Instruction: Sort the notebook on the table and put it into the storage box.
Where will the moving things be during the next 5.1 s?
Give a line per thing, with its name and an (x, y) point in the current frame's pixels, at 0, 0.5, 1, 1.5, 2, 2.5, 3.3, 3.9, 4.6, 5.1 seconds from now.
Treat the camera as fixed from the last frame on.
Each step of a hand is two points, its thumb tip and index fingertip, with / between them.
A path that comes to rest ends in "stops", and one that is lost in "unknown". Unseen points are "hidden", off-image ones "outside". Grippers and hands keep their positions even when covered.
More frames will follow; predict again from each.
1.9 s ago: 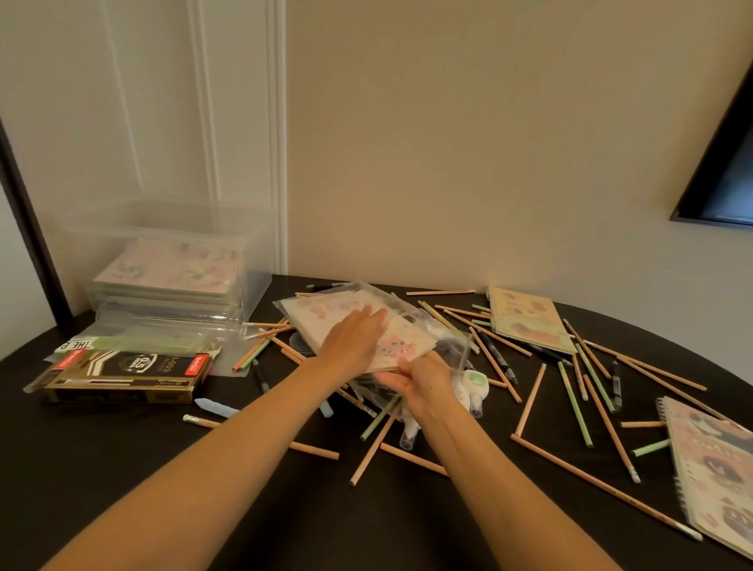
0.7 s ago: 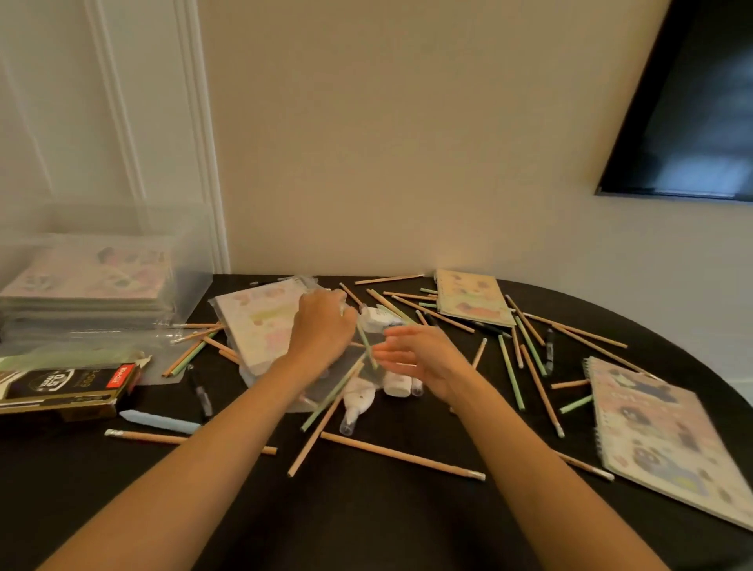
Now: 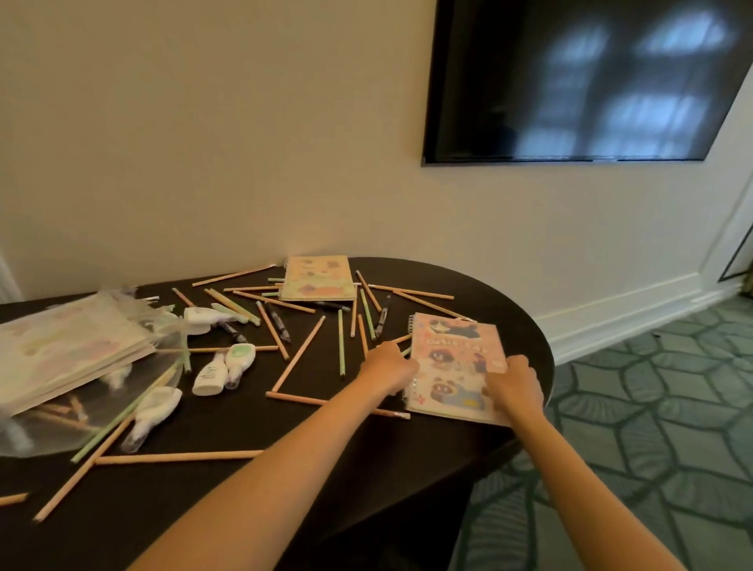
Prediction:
pink cartoon spiral notebook: (456, 366) (455, 339) (317, 318) (226, 312) (194, 336) (157, 338) (114, 338) (53, 328) (37, 338) (37, 338)
clear plastic bag of notebooks: (73, 356) (73, 356) (73, 356) (77, 346) (97, 339) (97, 335) (105, 338) (66, 333) (60, 348) (60, 355)
left hand: (409, 360)/(398, 357) (434, 344)/(429, 322) (247, 280)/(244, 278) (86, 341)/(81, 306) (35, 360)/(47, 359) (35, 368)/(49, 354) (98, 327)/(105, 314) (56, 296)/(94, 313) (82, 323)/(101, 337) (261, 279)/(267, 283)
right hand: (486, 373)/(506, 365) (481, 359)/(496, 346) (388, 308)/(382, 300) (264, 308)/(266, 287) (244, 321)/(248, 304) (183, 340)/(197, 330) (110, 360)/(130, 325) (78, 351)/(102, 315) (128, 357)/(127, 348) (332, 294)/(327, 287)

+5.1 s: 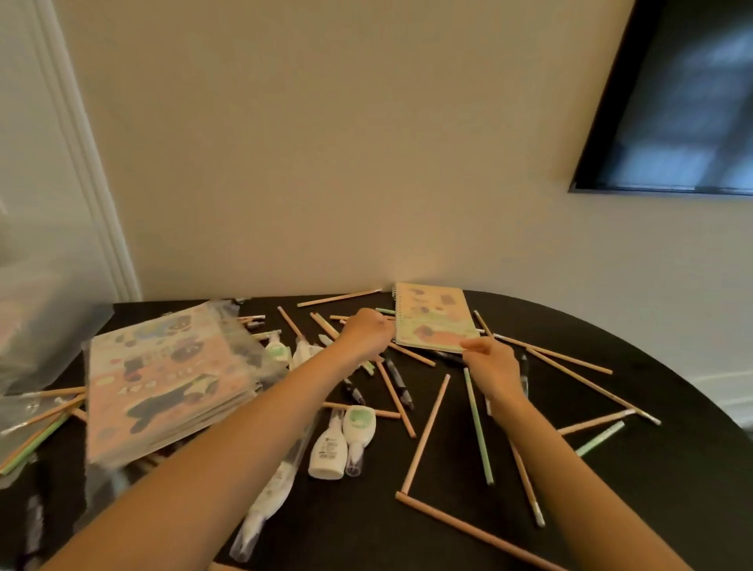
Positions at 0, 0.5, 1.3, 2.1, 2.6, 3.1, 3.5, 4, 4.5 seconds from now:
yellow-green spiral notebook: (434, 316) (437, 312) (402, 307) (311, 443) (277, 424) (203, 418) (203, 418) (152, 364) (136, 347)
clear plastic bag of notebooks: (171, 384) (171, 384) (171, 384) (184, 367) (179, 363) (180, 368) (177, 370) (178, 358) (171, 350)
left hand: (388, 323)/(390, 326) (410, 322)/(394, 318) (329, 271)/(342, 280) (173, 451)/(186, 384) (110, 412)/(116, 401) (104, 413)/(121, 405) (185, 411)/(199, 335) (216, 359)/(238, 329) (219, 345)/(235, 368)
right hand: (468, 353)/(459, 340) (470, 347)/(462, 348) (453, 317)/(457, 306) (383, 429)/(379, 391) (363, 416)/(380, 374) (227, 455)/(278, 416) (234, 470)/(266, 416) (207, 400)/(224, 355) (211, 371)/(213, 346)

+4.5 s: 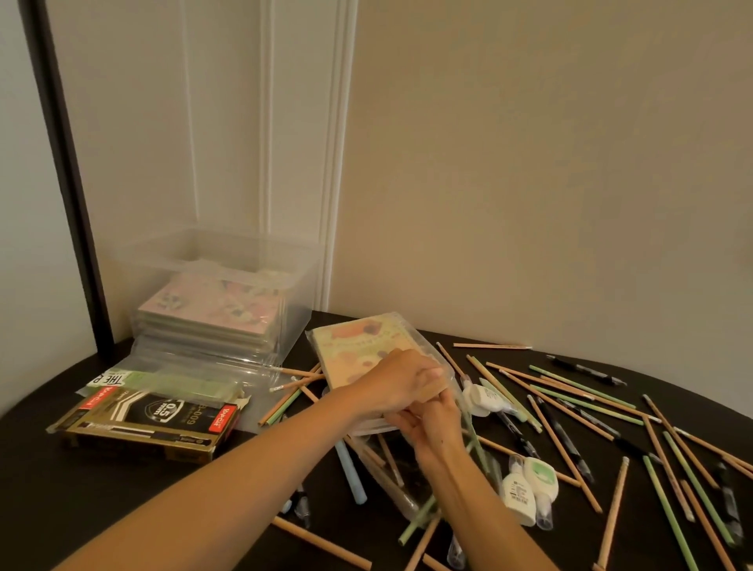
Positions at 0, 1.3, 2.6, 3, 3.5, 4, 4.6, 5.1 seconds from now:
yellow-green spiral notebook: (367, 353) (377, 368) (376, 363) (386, 348) (386, 348) (419, 266) (275, 206) (227, 251)
clear plastic bag of notebooks: (369, 360) (378, 375) (376, 371) (386, 358) (386, 355) (419, 278) (277, 222) (230, 263)
left hand: (436, 369)/(440, 391) (333, 442)/(374, 410) (332, 376)/(317, 374) (339, 361)/(346, 369) (352, 361)/(363, 370) (338, 255)/(331, 252) (229, 207)/(218, 232) (190, 242)/(180, 258)
right hand: (411, 388)/(412, 367) (481, 434)/(446, 379) (455, 390)/(454, 390) (469, 365)/(461, 365) (425, 352)/(446, 366) (482, 286)/(491, 288) (337, 201)/(339, 201) (283, 246)/(283, 237)

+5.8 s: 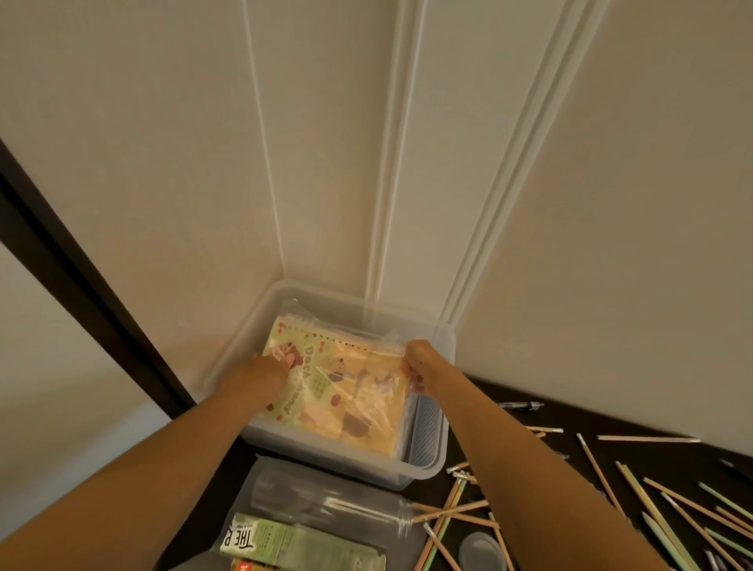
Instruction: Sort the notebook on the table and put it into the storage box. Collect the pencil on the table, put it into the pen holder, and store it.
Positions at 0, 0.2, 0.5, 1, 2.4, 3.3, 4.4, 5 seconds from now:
clear plastic bag of notebooks: (341, 386) (340, 387) (324, 390) stops
clear cylindrical pen holder: (332, 503) (332, 503) (332, 503) (332, 503) (332, 503) (327, 494) outside outside

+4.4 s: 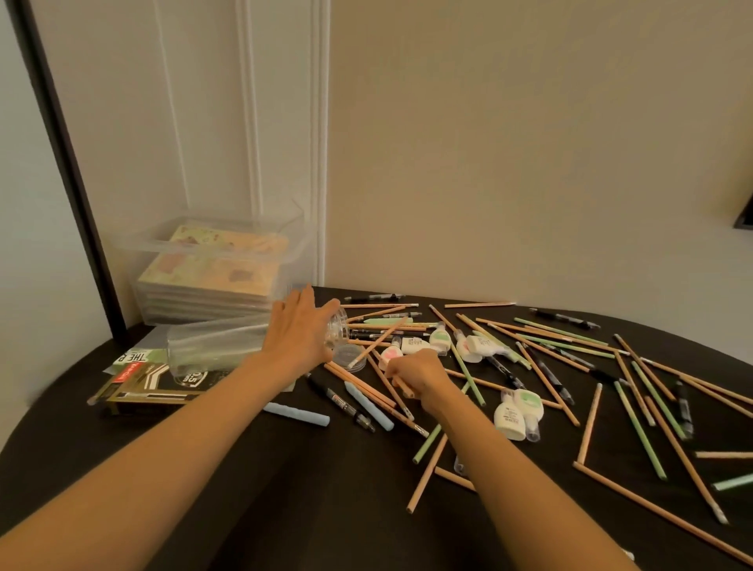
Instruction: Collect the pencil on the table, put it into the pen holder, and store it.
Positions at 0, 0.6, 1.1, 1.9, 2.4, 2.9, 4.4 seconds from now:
clear cylindrical pen holder: (253, 340) (315, 416) (318, 434) (324, 439) (326, 418) (308, 415) (295, 402)
orange wooden pencil: (398, 379) (492, 359) (432, 401) (302, 493) hidden hidden hidden
orange wooden pencil: (461, 482) (461, 482) (461, 482) (507, 421) hidden hidden hidden
orange wooden pencil: (389, 386) (389, 386) (389, 386) (389, 386) (389, 386) (389, 386) (396, 401)
left hand: (335, 343)/(337, 293) (407, 389)/(388, 329) (416, 402)/(395, 341) (429, 438)/(422, 367) (421, 400)/(397, 344) (398, 393)/(374, 342) (383, 375)/(361, 326)
right hand: (385, 371)/(396, 364) (471, 352)/(470, 345) (459, 369)/(444, 370) (465, 427)/(443, 415) (460, 398)/(439, 376) (449, 443)/(428, 427) (402, 423)/(418, 415)

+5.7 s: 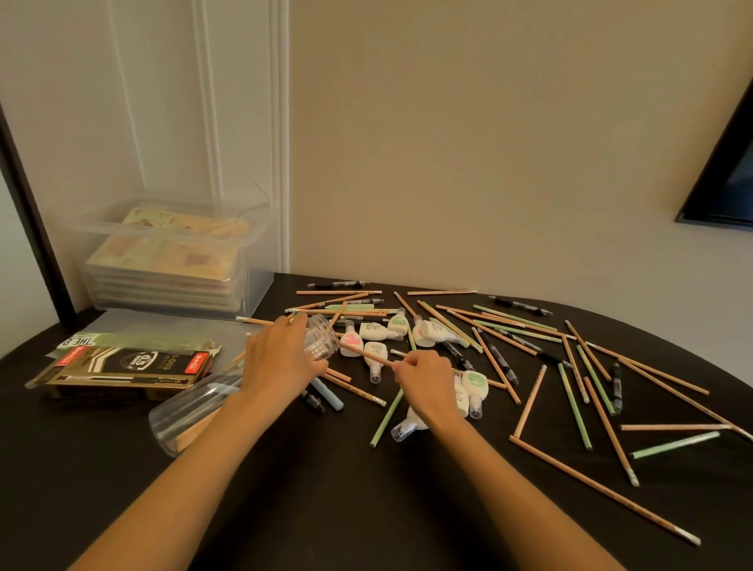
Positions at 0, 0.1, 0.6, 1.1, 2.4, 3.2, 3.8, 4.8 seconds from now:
clear cylindrical pen holder: (241, 385) (241, 385) (242, 387) (245, 393) (253, 398) (216, 377) (248, 371) (221, 375)
orange wooden pencil: (379, 358) (384, 353) (398, 345) hidden hidden hidden hidden hidden
orange wooden pencil: (351, 387) (351, 387) (351, 387) (351, 387) (350, 363) hidden hidden hidden
orange wooden pencil: (335, 373) (335, 373) (335, 373) (335, 373) hidden (313, 362) (406, 296) hidden
left hand: (329, 355)/(306, 307) (328, 353)/(304, 306) (331, 354)/(306, 307) (338, 364)/(319, 315) (346, 371)/(331, 322) (303, 343)/(277, 309) (330, 344)/(310, 299) (307, 339)/(276, 308)
right hand: (396, 358)/(395, 375) (410, 350)/(405, 367) (457, 349)/(449, 364) (370, 340)/(359, 353) (381, 351)/(369, 352) (330, 366)/(311, 346) (450, 290)/(453, 285) (341, 369)/(343, 349)

